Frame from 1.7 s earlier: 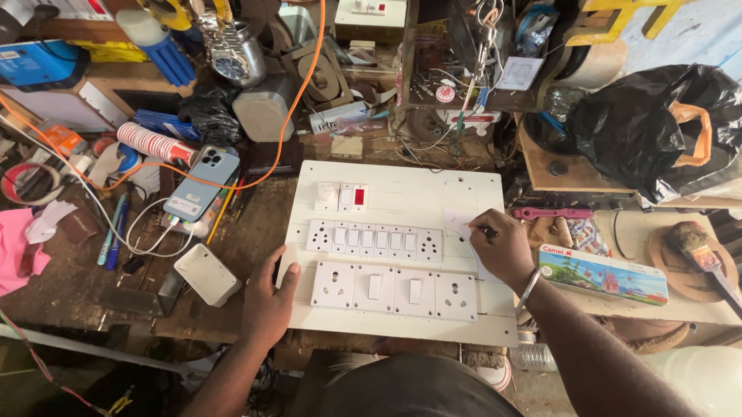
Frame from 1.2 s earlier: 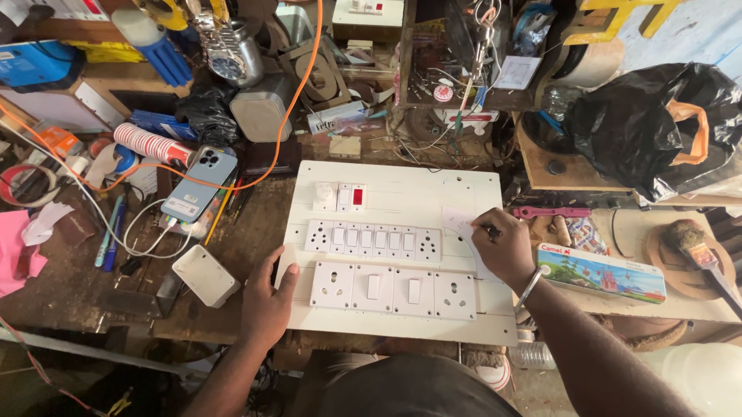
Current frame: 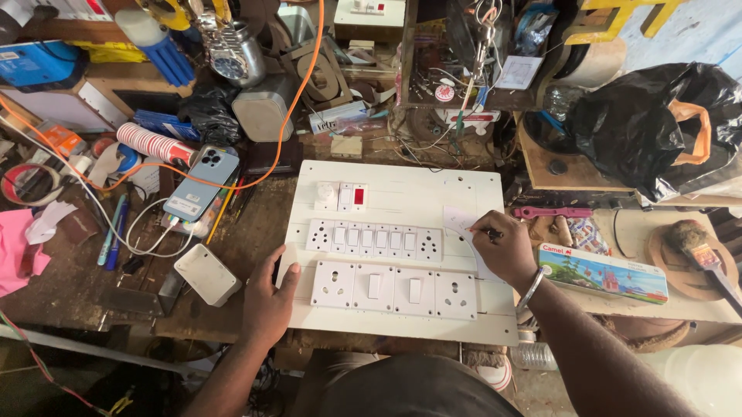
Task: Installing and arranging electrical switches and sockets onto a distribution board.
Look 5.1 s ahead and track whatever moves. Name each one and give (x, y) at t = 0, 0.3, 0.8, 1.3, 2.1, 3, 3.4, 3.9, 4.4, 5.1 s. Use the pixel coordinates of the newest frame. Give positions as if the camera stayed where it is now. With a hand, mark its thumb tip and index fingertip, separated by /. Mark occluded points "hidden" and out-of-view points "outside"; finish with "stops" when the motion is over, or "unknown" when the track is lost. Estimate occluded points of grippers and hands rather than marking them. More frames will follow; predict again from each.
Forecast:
short pencil: (481, 231) (482, 230) (482, 230) (484, 229) (480, 225) (512, 256) (536, 261) (430, 324) (497, 281) (483, 200)
curved white paper strip: (470, 237) (470, 237) (470, 237) (470, 237) (470, 237) (470, 237) (509, 247) (403, 354) (82, 244) (85, 265)
left hand: (298, 266)/(282, 247) (298, 267)/(283, 247) (297, 266)/(283, 247) (299, 266)/(283, 247) (297, 268)/(283, 248) (294, 269)/(282, 251) (305, 282)/(284, 253) (364, 347)/(381, 305) (109, 257)/(113, 265) (229, 266)/(214, 247)
right hand: (479, 233)/(475, 231) (479, 233)/(474, 230) (479, 232)/(476, 230) (479, 230)/(476, 229) (476, 227)/(473, 224) (484, 261)/(514, 225) (514, 261)/(525, 245) (428, 353)/(423, 329) (493, 297)/(488, 283) (482, 202)/(477, 200)

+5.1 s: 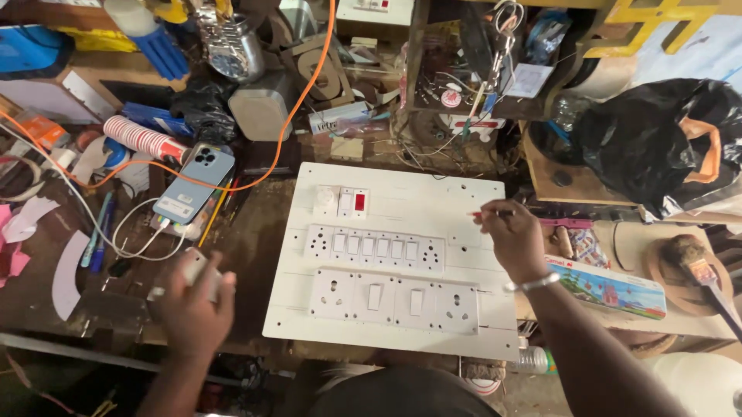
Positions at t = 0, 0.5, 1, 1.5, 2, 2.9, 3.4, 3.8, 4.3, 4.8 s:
left hand: (225, 274)/(210, 254) (259, 286)/(243, 265) (254, 285)/(239, 270) (244, 284)/(229, 270) stops
right hand: (487, 215)/(482, 212) (474, 216)/(468, 213) (472, 215)/(468, 214) (472, 215)/(468, 214) (472, 217)/(469, 217) (474, 217)/(469, 217) (473, 216)/(470, 214) (476, 213)/(472, 212) (483, 212)/(479, 210) (486, 212)/(482, 209)

